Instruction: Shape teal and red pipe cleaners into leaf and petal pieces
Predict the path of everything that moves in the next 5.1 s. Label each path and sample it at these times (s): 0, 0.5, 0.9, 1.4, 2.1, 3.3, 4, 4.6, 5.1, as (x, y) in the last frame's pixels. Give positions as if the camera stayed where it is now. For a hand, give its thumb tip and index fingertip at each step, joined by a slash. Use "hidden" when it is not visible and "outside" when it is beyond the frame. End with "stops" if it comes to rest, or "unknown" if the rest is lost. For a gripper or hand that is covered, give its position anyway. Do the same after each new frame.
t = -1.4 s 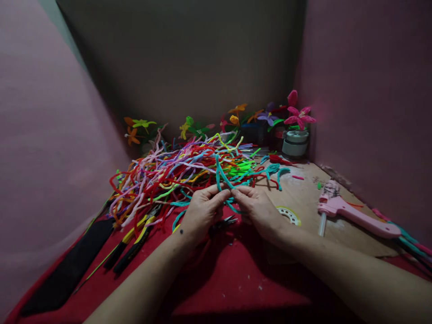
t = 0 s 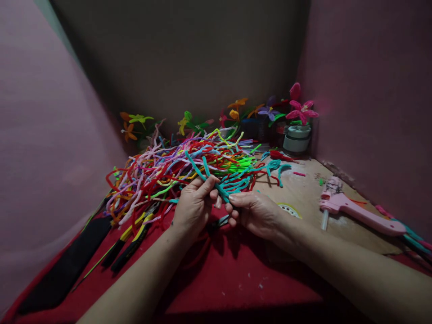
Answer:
teal pipe cleaner leaf piece: (217, 188) (214, 183) (213, 182) (216, 183) (216, 183) (220, 193) (224, 195) (227, 195) (226, 193)
left hand: (217, 179)/(218, 182) (228, 187)/(226, 190) (226, 187)/(224, 190) (229, 192)/(229, 195) (229, 193)/(228, 202) (220, 182)/(210, 193) (226, 187)/(218, 197) (226, 187)/(217, 200) (228, 197)/(231, 200)
right hand: (230, 200)/(227, 203) (231, 192)/(232, 204) (230, 202)/(226, 201) (227, 203)/(228, 205) (230, 201)/(230, 202) (227, 205)/(233, 213) (228, 202)/(235, 209) stops

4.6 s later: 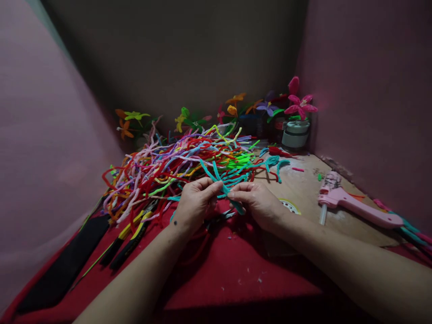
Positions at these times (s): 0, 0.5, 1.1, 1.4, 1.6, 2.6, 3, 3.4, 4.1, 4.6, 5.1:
teal pipe cleaner leaf piece: (225, 191) (224, 189) (223, 204) (228, 190) (226, 199) (229, 190) (227, 191) (225, 194) (224, 195) (227, 197) (227, 197)
left hand: (224, 183)/(215, 196) (226, 193)/(229, 196) (228, 200)/(220, 208) (224, 191)/(223, 186) (225, 197)/(229, 195) (225, 194)/(230, 195) (222, 192)/(222, 198) (221, 190)/(220, 195) (223, 185)/(222, 193) (226, 188)/(225, 199) (225, 189)/(225, 195)
right hand: (229, 197)/(234, 202) (231, 199)/(234, 202) (233, 202)/(233, 209) (233, 192)/(232, 197) (230, 197)/(231, 200) (232, 195)/(233, 203) (233, 189)/(229, 186) (229, 200)/(232, 211) (226, 203)/(229, 211) (225, 196)/(228, 207) (227, 196)/(230, 203)

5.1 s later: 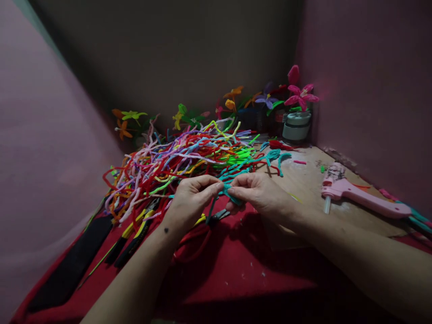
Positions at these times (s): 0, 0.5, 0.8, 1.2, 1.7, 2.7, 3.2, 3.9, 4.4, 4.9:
teal pipe cleaner leaf piece: (227, 193) (227, 200) (228, 197) (228, 195) (229, 200) (241, 177) (237, 184) (231, 186) (233, 181) (232, 182)
left hand: (225, 185)/(226, 191) (223, 187)/(223, 192) (223, 189)/(225, 191) (224, 188)/(222, 194) (226, 190)/(226, 196) (242, 211)/(251, 212) (234, 193)/(235, 194) (227, 202)/(227, 209) (233, 202)/(236, 201) (233, 203)/(238, 192)
right hand: (227, 191)/(230, 198) (225, 193)/(225, 201) (225, 201)/(225, 208) (230, 201)/(231, 212) (228, 206)/(230, 211) (234, 185)/(236, 183) (235, 185)/(242, 187) (236, 194)/(240, 202) (236, 193)/(239, 195) (232, 192)/(235, 197)

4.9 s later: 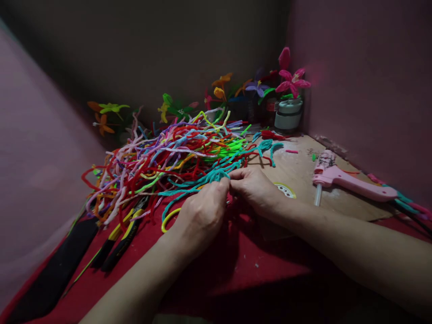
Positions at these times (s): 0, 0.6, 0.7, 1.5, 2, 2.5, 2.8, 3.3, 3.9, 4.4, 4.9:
left hand: (223, 198)/(229, 186) (225, 188)/(216, 187) (223, 189)/(218, 189) (227, 196)/(226, 172) (227, 185)/(227, 189) (224, 186)/(221, 192) (220, 180)/(218, 184) (216, 185)/(215, 185) (218, 188)/(216, 189) (221, 185)/(217, 186) (221, 188)/(219, 186)
right hand: (222, 186)/(225, 191) (223, 181)/(227, 188) (222, 184)/(225, 188) (226, 175)/(230, 175) (223, 175)/(233, 178) (226, 170)/(230, 172) (223, 172)/(227, 182) (224, 166)/(228, 170) (223, 181)/(223, 186) (223, 178)/(227, 186) (223, 182)/(231, 191)

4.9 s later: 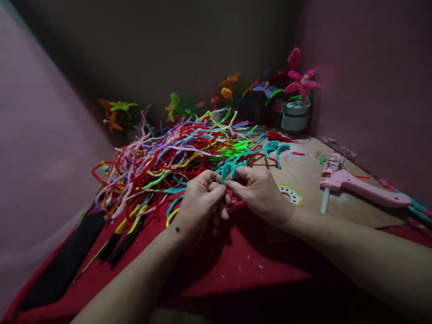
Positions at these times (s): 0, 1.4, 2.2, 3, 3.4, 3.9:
left hand: (227, 187)/(225, 185) (231, 180)/(222, 180) (226, 177)/(221, 185) (233, 181)/(227, 184) stops
right hand: (229, 182)/(237, 190) (229, 176)/(236, 182) (234, 163)/(233, 172) (234, 164)/(237, 172) (228, 179)/(235, 183) (233, 183)/(238, 186)

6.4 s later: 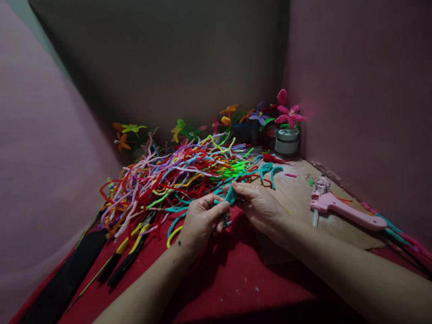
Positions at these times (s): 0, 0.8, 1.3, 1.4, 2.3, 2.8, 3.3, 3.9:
right hand: (233, 185)/(232, 191) (233, 184)/(237, 192) (227, 189)/(229, 193) (227, 190)/(229, 192) (230, 190)/(235, 197) (224, 198)/(226, 200) (229, 204)/(226, 199) (235, 210)/(225, 198)

